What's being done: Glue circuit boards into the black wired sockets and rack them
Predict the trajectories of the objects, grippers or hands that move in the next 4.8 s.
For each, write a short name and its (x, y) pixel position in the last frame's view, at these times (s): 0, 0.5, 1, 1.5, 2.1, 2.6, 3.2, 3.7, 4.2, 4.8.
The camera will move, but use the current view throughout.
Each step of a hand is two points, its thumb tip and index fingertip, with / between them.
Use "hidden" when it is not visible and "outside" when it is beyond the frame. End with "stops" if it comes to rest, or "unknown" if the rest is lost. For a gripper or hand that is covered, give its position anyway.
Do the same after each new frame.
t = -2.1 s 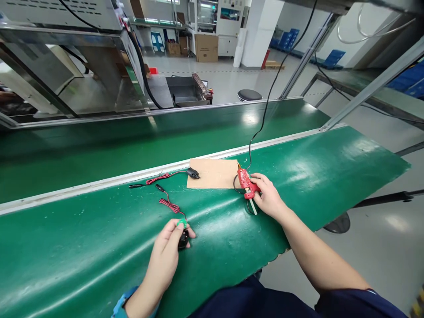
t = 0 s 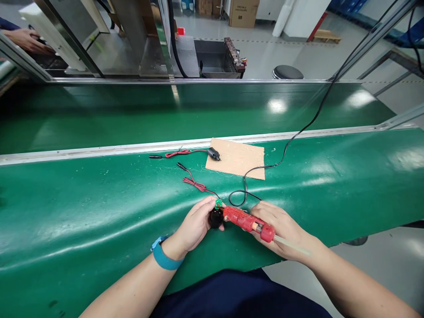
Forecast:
black socket with green circuit board and red-black wire: (216, 216) (216, 215) (215, 216) (215, 217) (216, 217) (209, 229) (186, 266) (156, 289) (166, 285) (168, 279)
red hot glue gun: (248, 222) (248, 221) (249, 220) (250, 220) (248, 225) (273, 176) (275, 181) stops
left hand: (219, 200)/(221, 209) (219, 201)/(221, 209) (219, 201)/(222, 210) (219, 202)/(223, 212) (221, 204)/(222, 216) (213, 212)/(220, 223) (189, 249)/(195, 261) (161, 265)/(171, 275) (172, 264)/(180, 275) (176, 271)/(183, 259)
right hand: (251, 230)/(254, 230) (251, 227)/(260, 231) (253, 228)/(262, 231) (255, 229)/(258, 228) (253, 231)/(247, 220) (276, 183)/(276, 179) (196, 254)/(199, 253) (176, 260)/(164, 250) (180, 271)/(183, 273) (178, 279)/(191, 281)

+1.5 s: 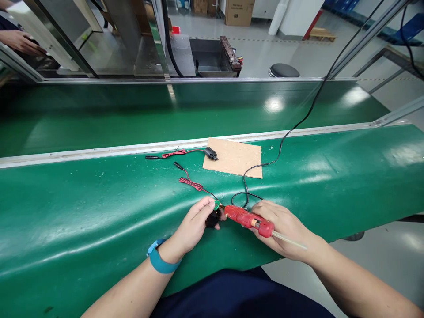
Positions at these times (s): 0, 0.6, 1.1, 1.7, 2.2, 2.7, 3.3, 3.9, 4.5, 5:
black socket with green circuit board and red-black wire: (213, 216) (214, 216) (207, 229) (183, 268) (154, 291) (164, 287) (165, 281) (166, 279) (165, 279) (167, 283)
red hot glue gun: (247, 219) (246, 224) (270, 174) (272, 179) stops
left hand: (217, 201)/(221, 211) (218, 203)/(219, 216) (211, 212)/(217, 222) (187, 250)/(193, 262) (158, 267)/(168, 277) (169, 266)/(178, 276) (173, 272)/(181, 260) (172, 289)/(172, 257) (176, 293)/(172, 253) outside/(170, 254)
right hand: (253, 228)/(256, 227) (251, 230)/(245, 219) (274, 182)/(273, 177) (193, 255)/(197, 254) (174, 261)/(161, 252) (178, 272)/(181, 275) (175, 280)/(189, 282) (185, 272)/(185, 283) (182, 276)/(183, 282) (181, 280)/(183, 286)

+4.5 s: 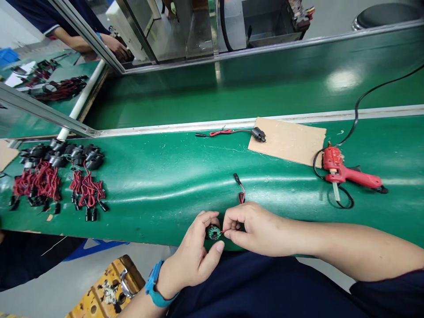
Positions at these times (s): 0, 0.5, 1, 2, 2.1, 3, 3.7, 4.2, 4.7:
black socket with green circuit board and red-black wire: (214, 232) (216, 235) (217, 232) (218, 225) (219, 227) (211, 226) (202, 223) stops
left hand: (222, 246)/(220, 214) (232, 270)/(220, 214) (220, 239)/(217, 213) (219, 231)/(220, 210) (220, 231)/(222, 210) (215, 230)/(211, 205) (208, 225)/(204, 208) (204, 219)/(200, 204) (207, 221)/(202, 203)
right hand: (227, 235)/(229, 240) (227, 237)/(229, 242) (225, 230)/(231, 238) (229, 226)/(230, 232) (232, 228)/(232, 233) (227, 210)/(228, 216) (227, 209)/(223, 213) (217, 223)/(215, 232) (224, 218)/(226, 222)

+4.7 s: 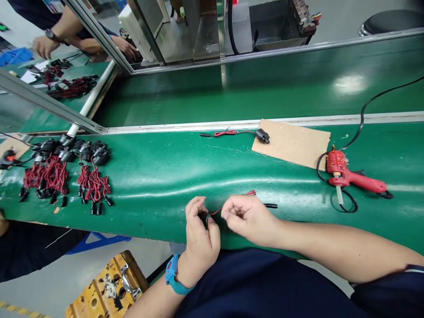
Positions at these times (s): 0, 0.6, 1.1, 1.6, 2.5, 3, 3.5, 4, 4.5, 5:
black socket with green circuit board and red-black wire: (205, 218) (206, 220) (216, 220) (216, 220) (215, 220) (222, 216) (222, 214) (216, 208) stops
left hand: (209, 219)/(205, 201) (209, 218)/(207, 201) (219, 223)/(219, 201) (218, 222)/(216, 198) (217, 220)/(216, 197) (217, 213)/(219, 206) (228, 212)/(228, 210) (223, 209)/(220, 208) stops
right hand: (227, 216)/(229, 220) (223, 212)/(220, 213) (226, 220)/(228, 225) (234, 213)/(228, 220) (220, 234)/(214, 221) (221, 222)/(223, 215) (223, 218)/(222, 212) outside/(228, 261) (207, 311)/(217, 242) (209, 295)/(219, 246)

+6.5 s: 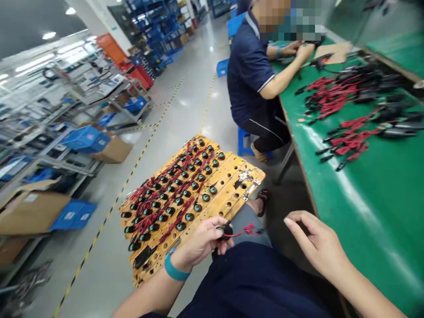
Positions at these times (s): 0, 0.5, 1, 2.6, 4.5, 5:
black socket with green circuit board and red-black wire: (225, 231) (144, 256) (141, 245) (220, 189) hidden hidden
black socket with green circuit board and red-black wire: hidden hidden hidden hidden (413, 283) outside
left hand: (225, 232)/(227, 228) (141, 256)/(143, 255) (137, 249)/(142, 248) (261, 202)/(259, 202) (412, 281)/outside outside
right hand: (289, 223)/(289, 225) (284, 236)/(288, 233) (283, 240)/(286, 236) (371, 278)/(375, 300) (403, 292)/(414, 271) unknown

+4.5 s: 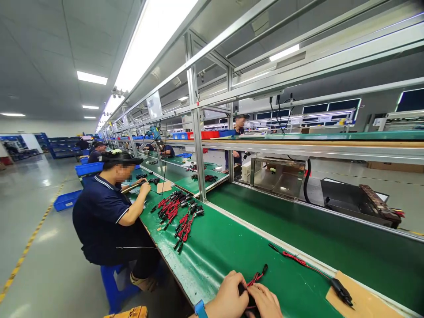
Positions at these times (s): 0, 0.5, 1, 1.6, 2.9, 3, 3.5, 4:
black socket with green circuit board and red-black wire: (248, 298) outside outside outside outside (275, 315) outside outside
left hand: (244, 296)/(248, 292) outside outside outside unknown

